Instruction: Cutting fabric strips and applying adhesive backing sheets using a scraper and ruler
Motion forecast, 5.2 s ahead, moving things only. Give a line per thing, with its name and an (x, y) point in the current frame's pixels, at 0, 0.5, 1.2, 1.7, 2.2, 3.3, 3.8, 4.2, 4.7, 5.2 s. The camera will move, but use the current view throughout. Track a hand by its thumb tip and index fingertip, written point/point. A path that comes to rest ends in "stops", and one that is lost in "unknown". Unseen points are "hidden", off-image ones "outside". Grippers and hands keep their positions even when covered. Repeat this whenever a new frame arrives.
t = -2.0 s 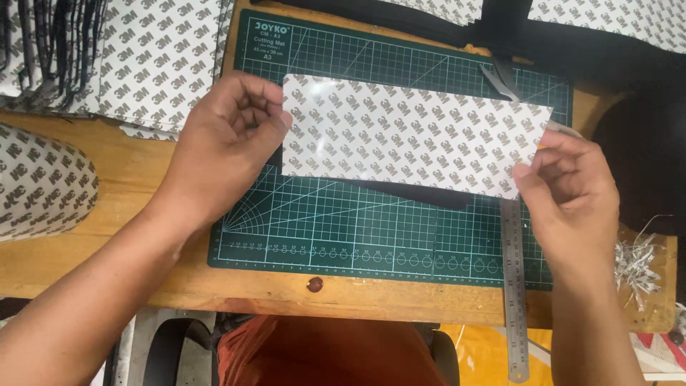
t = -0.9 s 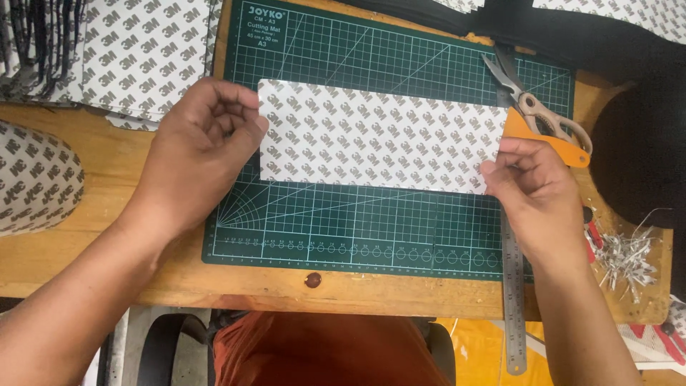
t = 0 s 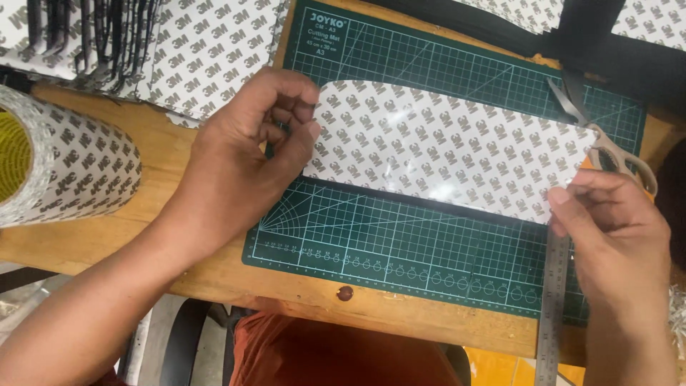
white 3M-printed adhesive sheet: (444, 149) (451, 150) (438, 151) (430, 152) (428, 150) (422, 149) (420, 150) stops
left hand: (314, 133)/(317, 109) (316, 138)/(319, 107) (316, 157)/(307, 95) (309, 158)/(308, 97) (308, 167)/(298, 96) (308, 161)/(307, 92) (307, 161)/(307, 88) (307, 161)/(305, 91) (308, 163)/(299, 86) (301, 160)/(291, 85)
right hand: (553, 192)/(570, 183) (558, 204)/(585, 184) (551, 206)/(571, 186) (535, 207)/(556, 191) (531, 207)/(554, 182) (520, 205)/(547, 182) (519, 206)/(545, 183) (519, 204)/(545, 184) (521, 203)/(542, 181) (523, 207)/(542, 192)

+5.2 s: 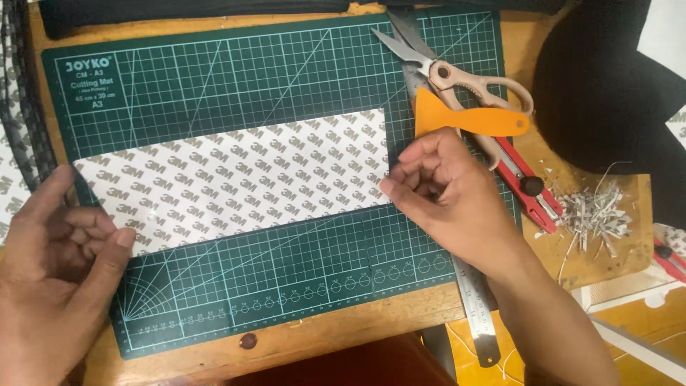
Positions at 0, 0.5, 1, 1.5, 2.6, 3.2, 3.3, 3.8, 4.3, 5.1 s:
left hand: (125, 239)/(62, 168) (123, 238)/(60, 167) (98, 247)/(81, 250) (111, 239)/(53, 177) (125, 243)/(72, 168) (125, 243)/(72, 168) (125, 244)/(72, 171) stops

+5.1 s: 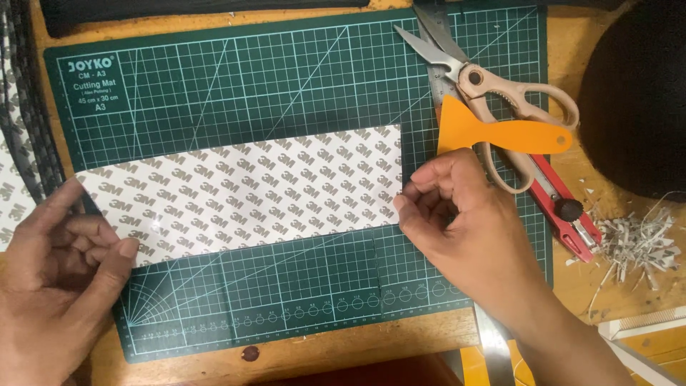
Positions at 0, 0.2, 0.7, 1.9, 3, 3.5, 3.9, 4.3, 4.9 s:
right hand: (399, 208)/(417, 187) (399, 212)/(416, 189) (399, 213)/(418, 188) (399, 210)/(419, 187) (394, 212)/(415, 186) (393, 211)/(414, 180) (395, 211)/(406, 173) (394, 213)/(379, 157) (397, 215)/(378, 153)

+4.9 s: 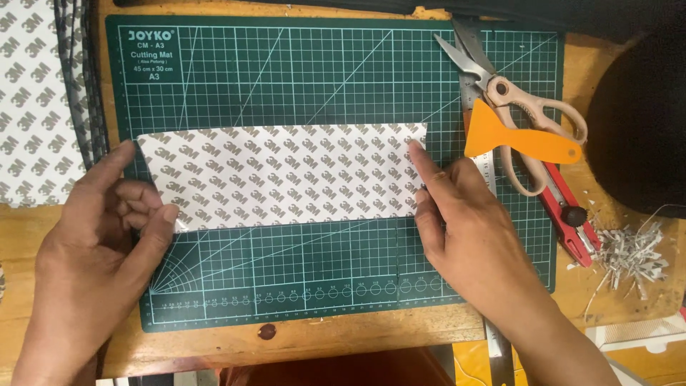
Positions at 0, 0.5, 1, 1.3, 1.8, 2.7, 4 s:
white 3M-printed adhesive sheet: (289, 176) (289, 175) (287, 173) (284, 173) (282, 175) (283, 174) (273, 178)
left hand: (169, 218)/(126, 146) (170, 215)/(128, 143) (163, 218)/(124, 146) (159, 220)/(123, 145) (160, 225)/(113, 152) (165, 216)/(121, 151) (161, 213)/(119, 147)
right hand: (422, 206)/(412, 146) (410, 202)/(416, 143) (403, 206)/(414, 141) (401, 209)/(410, 146) (402, 209)/(414, 144) (393, 203)/(417, 144) (353, 204)/(350, 156)

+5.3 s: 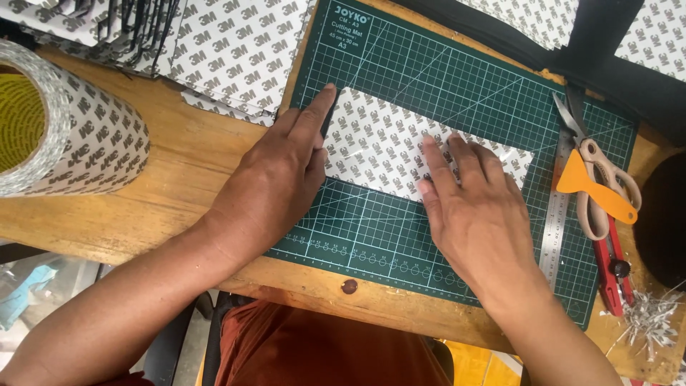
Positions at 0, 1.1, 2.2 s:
right hand: (420, 187)/(429, 136) (415, 193)/(399, 141) (424, 198)/(375, 141)

